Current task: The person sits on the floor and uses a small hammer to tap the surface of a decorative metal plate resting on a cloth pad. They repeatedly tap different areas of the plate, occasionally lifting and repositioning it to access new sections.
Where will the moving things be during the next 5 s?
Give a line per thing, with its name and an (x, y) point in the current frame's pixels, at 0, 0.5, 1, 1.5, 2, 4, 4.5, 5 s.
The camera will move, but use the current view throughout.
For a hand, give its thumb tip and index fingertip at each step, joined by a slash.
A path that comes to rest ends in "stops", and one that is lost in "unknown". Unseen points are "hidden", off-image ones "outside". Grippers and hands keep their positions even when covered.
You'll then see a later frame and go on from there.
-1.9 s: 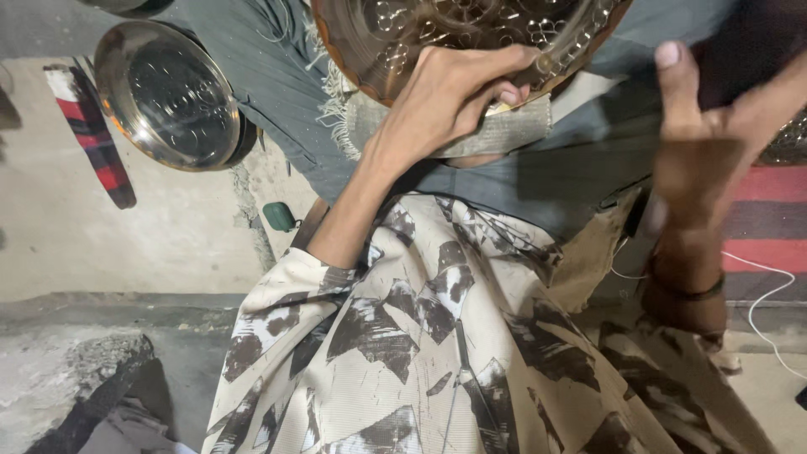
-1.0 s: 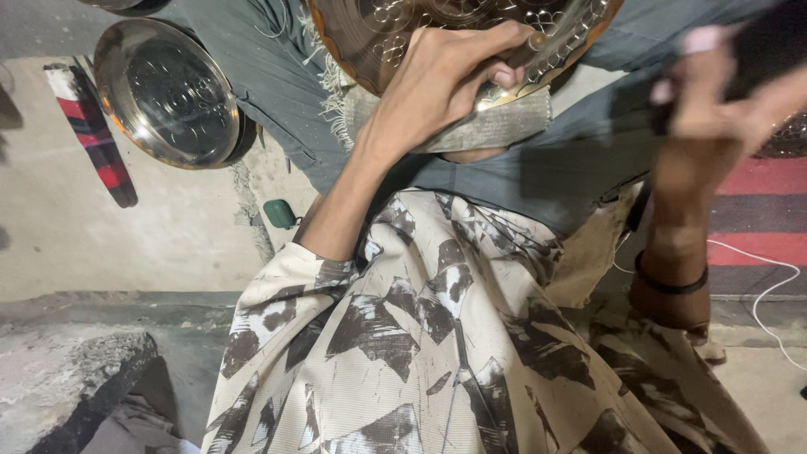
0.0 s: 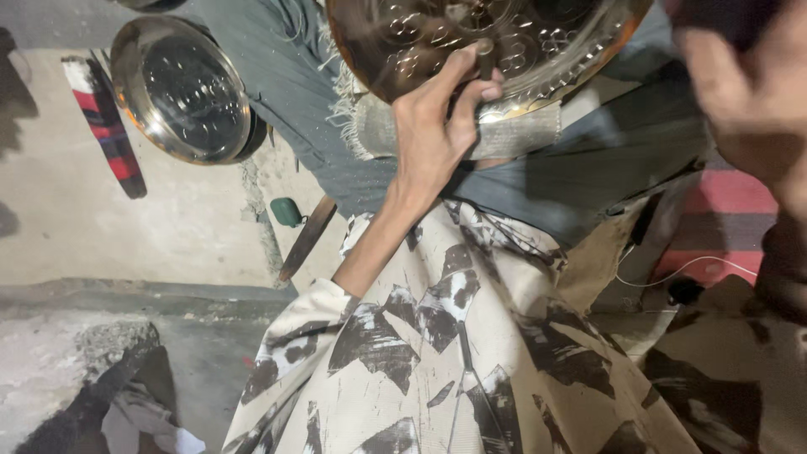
wooden mallet with black grip: (729, 15) (690, 80) (640, 110) (584, 81) (536, 49) (592, 119) (646, 105) (670, 60)
small metal punch: (483, 48) (546, 76) (546, 71) (534, 92) hidden hidden (537, 75) (521, 63)
left hand: (480, 83)/(482, 49) (515, 97)/(530, 68) (508, 96)/(530, 66) (506, 98)/(537, 76) (490, 91)/(504, 64) (488, 96)/(532, 75) (491, 91)/(519, 70) (472, 86)/(503, 60)
right hand: (664, 78)/outside (638, 112)/(683, 48) (604, 161)/(687, 110) (617, 144)/(684, 74) (628, 113)/(626, 69) (595, 165)/(658, 119) (626, 133)/(676, 106) (612, 82)/outside

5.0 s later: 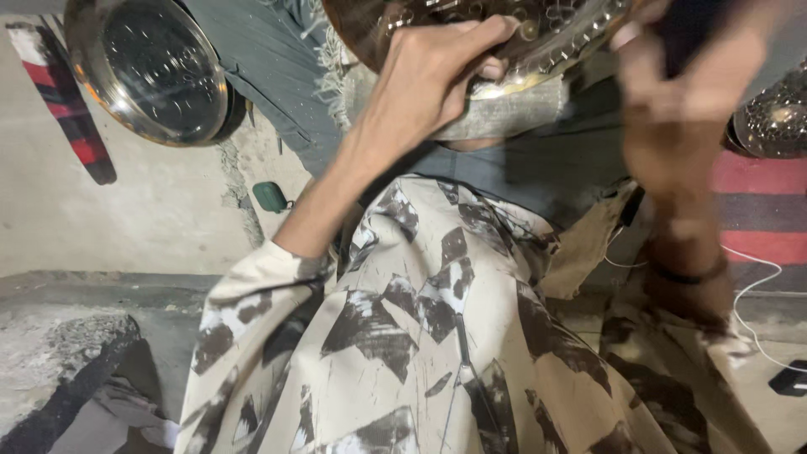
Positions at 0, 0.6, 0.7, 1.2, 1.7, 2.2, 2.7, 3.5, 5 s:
wooden mallet with black grip: (694, 25) (529, 15) outside (700, 52) (694, 106) (652, 107) (685, 81) (489, 17) (635, 91)
small metal punch: (527, 30) (486, 19) (479, 17) (524, 23) (545, 54) (548, 33) (537, 36) hidden (545, 38)
left hand: (472, 56)/(508, 26) (468, 58)/(460, 31) (469, 58)/(462, 23) (470, 61)/(502, 22) (466, 66)/(526, 44) (482, 62)/(525, 30) (472, 61)/(512, 45) (450, 55)/(446, 24) (475, 64)/(524, 43)
right hand: (626, 51)/outside (643, 83)/(607, 33) (647, 61)/(613, 6) (638, 107)/(660, 18) (605, 153)/(731, 79) (609, 150)/(679, 98) (601, 117)/(626, 28) (626, 80)/(597, 25) (593, 149)/(666, 96)

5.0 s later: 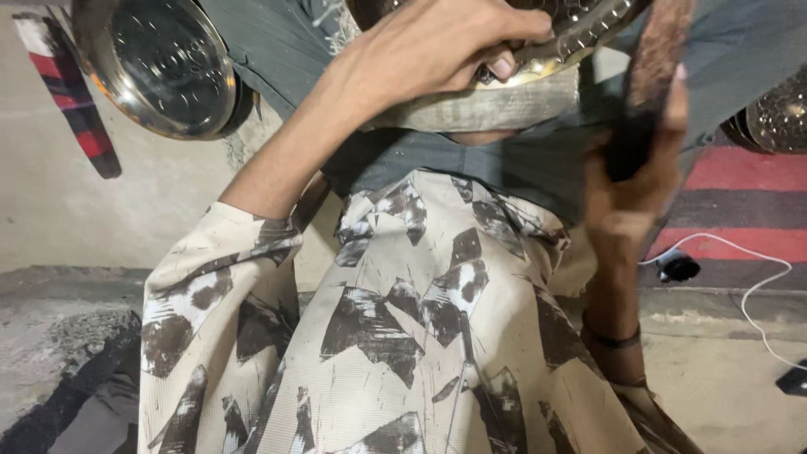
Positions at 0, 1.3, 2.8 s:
wooden mallet with black grip: (651, 82) outside (727, 2)
small metal punch: (562, 25) (497, 2) outside
left hand: (489, 53)/(541, 31) (459, 43)/outside (354, 27)/(335, 0)
right hand: (605, 141)/(683, 86) (674, 32)/outside (631, 19)/outside

